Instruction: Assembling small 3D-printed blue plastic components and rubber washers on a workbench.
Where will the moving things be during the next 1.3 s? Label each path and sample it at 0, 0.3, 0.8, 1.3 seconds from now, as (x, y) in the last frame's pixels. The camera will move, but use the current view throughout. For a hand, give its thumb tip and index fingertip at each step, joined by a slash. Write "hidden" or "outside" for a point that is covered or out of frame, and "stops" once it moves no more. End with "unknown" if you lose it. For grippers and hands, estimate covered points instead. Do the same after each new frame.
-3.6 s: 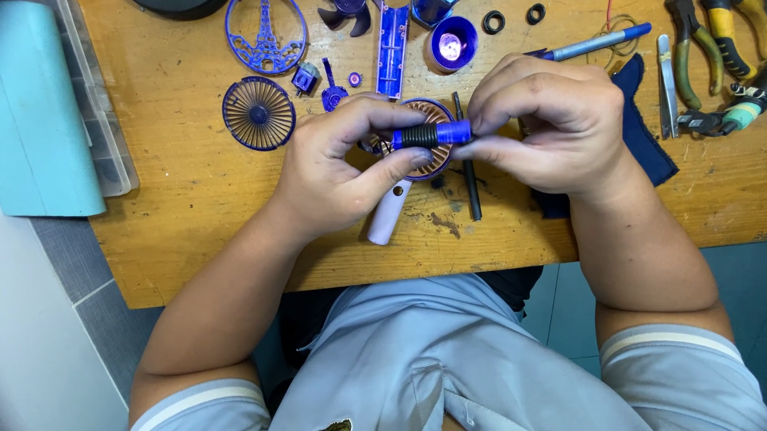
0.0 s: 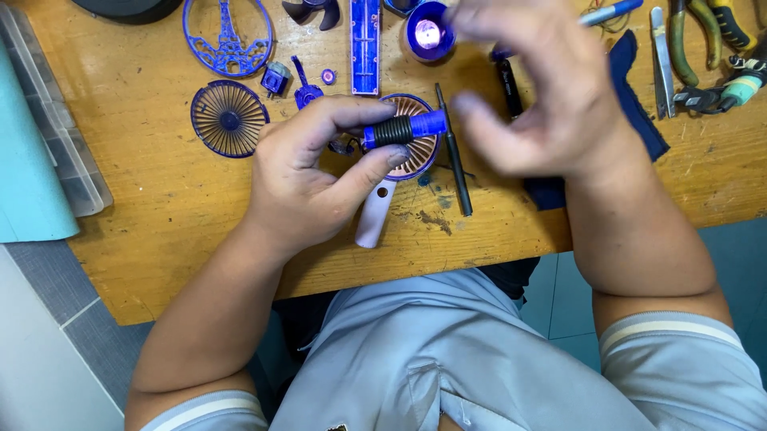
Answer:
left hand: (399, 150)/(383, 109) (407, 159)/(399, 117) (393, 150)/(383, 114) (394, 156)/(385, 124)
right hand: (442, 128)/(442, 55) (411, 156)/(403, 122) (421, 140)/(422, 113) (407, 157)/(402, 124)

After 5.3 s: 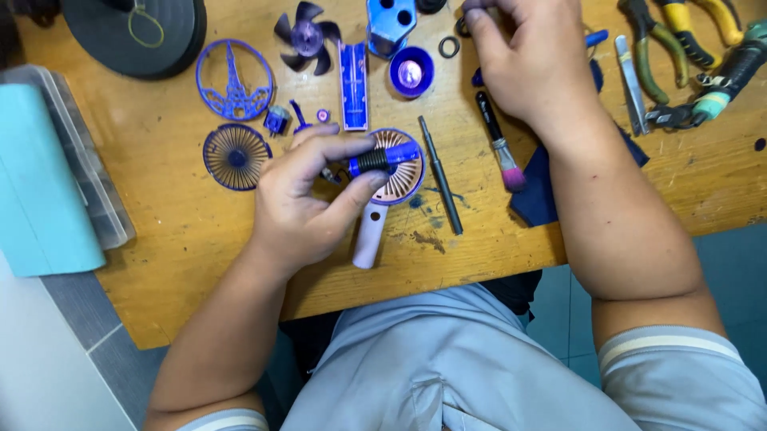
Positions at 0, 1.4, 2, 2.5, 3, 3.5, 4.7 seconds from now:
blue plastic tube with black rings: (383, 158) (413, 123) (402, 126) (407, 120) (408, 120) (397, 114) (395, 107)
left hand: (381, 177)/(367, 144) (410, 144)/(395, 111) (404, 135)/(399, 98) (402, 131)/(402, 97) (402, 130)/(402, 99) (407, 129)/(404, 93) (392, 120)/(381, 96)
right hand: (473, 8)/(476, 11) (478, 102)/outside (418, 135)/(417, 121) (430, 124)/(431, 115) (425, 127)/(427, 112) (420, 114)/(418, 102) (499, 31)/(508, 3)

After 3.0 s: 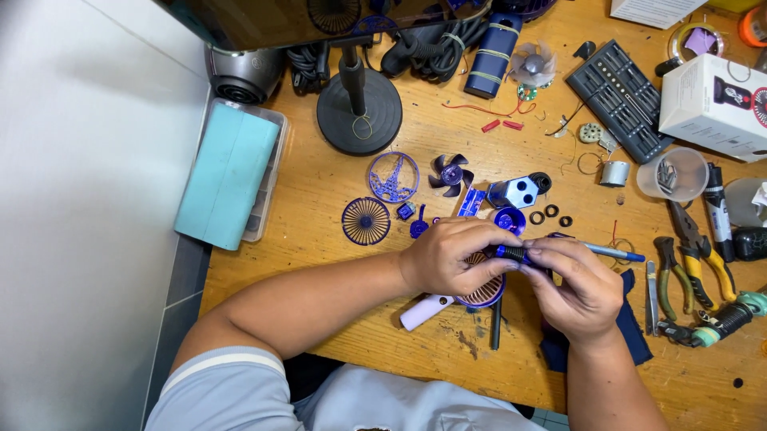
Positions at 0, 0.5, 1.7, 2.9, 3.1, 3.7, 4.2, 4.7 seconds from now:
blue plastic tube with black rings: (516, 254) (514, 249) (507, 241) (508, 244) (508, 244) (510, 245) (515, 255) (521, 253)
black rubber ring: hidden hidden (601, 226) (565, 208) stops
left hand: (515, 260)/(523, 242) (517, 260)/(522, 238) (502, 248)/(501, 230) (502, 254)/(499, 232) (501, 254)/(500, 231) (503, 255)/(501, 232) (513, 268)/(512, 240) (520, 263)/(517, 246)
right hand: (522, 262)/(528, 254) (529, 255)/(532, 248) (590, 228)/(601, 216) (565, 207)/(568, 195) (564, 207)/(568, 196) (601, 211)/(591, 183) (513, 262)/(527, 245) (524, 256)/(525, 256)

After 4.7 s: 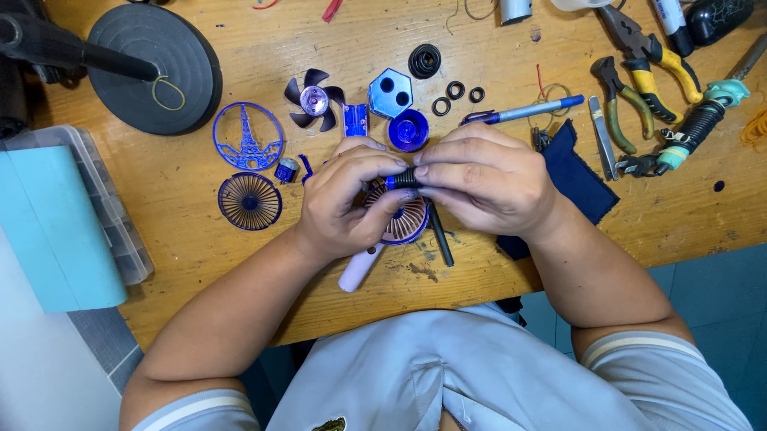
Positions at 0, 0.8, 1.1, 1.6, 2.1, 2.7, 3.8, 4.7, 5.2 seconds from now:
blue plastic tube with black rings: (409, 178) (409, 173) (406, 169) (409, 172) (409, 170) (400, 160) stops
black rubber ring: hidden hidden hidden hidden (448, 174) (493, 77) (456, 91) stops
left hand: (413, 190)/(405, 170) (408, 179)/(397, 160) (400, 177)/(392, 156) (402, 180)/(394, 159) (401, 181)/(391, 160) (392, 173)/(379, 154) (398, 174)/(385, 155) stops
right hand: (412, 182)/(413, 183) (414, 177)/(413, 170) (428, 177)/(429, 162) (424, 179)/(431, 161) (432, 183)/(455, 172) (496, 74)/(511, 63) (468, 79)/(463, 80) (514, 58)/(498, 51) (534, 76)/(539, 74)

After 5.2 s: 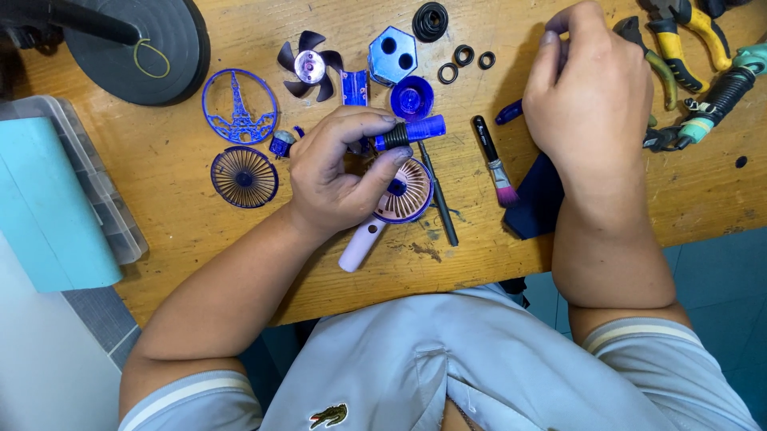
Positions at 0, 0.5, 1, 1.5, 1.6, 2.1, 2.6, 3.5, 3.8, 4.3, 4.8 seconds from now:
blue plastic tube with black rings: (410, 133) (420, 154) (424, 150) (418, 151) (419, 148) (419, 146) (421, 149) (419, 145) (419, 146) (419, 149) (410, 137)
black rubber ring: hidden hidden hidden hidden hidden hidden hidden hidden hidden (452, 147) (507, 60)
left hand: (405, 147)/(389, 126) (423, 170)/(409, 138) (417, 164)/(409, 137) (415, 166)/(404, 139) (413, 161)/(403, 136) (407, 161)/(397, 134) (409, 163)/(398, 138) (406, 159)/(396, 132) (406, 159)/(396, 135) (407, 161)/(397, 138) (401, 154)/(387, 130)
right hand: (552, 37)/(557, 35) (416, 161)/(418, 138) (418, 164)/(424, 134) (422, 160)/(428, 143) (427, 156)/(436, 140) (432, 157)/(444, 135) (425, 162)/(432, 137) (433, 160)/(443, 128) (431, 162)/(446, 131) (432, 164)/(456, 135) (491, 65)/(524, 51)

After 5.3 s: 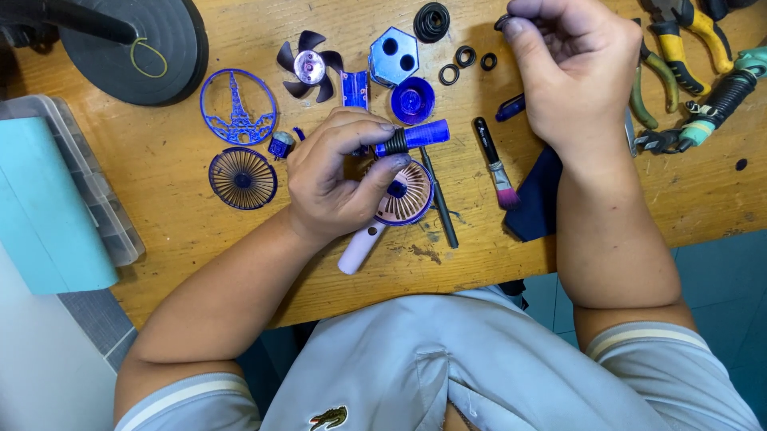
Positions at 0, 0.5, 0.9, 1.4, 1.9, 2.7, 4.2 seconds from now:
blue plastic tube with black rings: (412, 138) (417, 139) (417, 140) (419, 140) (430, 149) (419, 146) (427, 149)
black rubber ring: (503, 22) (467, 55) stops
left hand: (401, 155)/(387, 130) (408, 157)/(391, 132) (407, 156)/(393, 131) (408, 155)/(394, 132) (423, 168)/(407, 138) (412, 163)/(399, 135) (409, 163)/(399, 136)
right hand: (512, 17)/(511, 6) (484, 39)/(483, 40) (478, 41)/(477, 42) (516, 12)/(524, 54) (444, 157)/(431, 120) (427, 154)/(438, 136) (441, 162)/(450, 130)

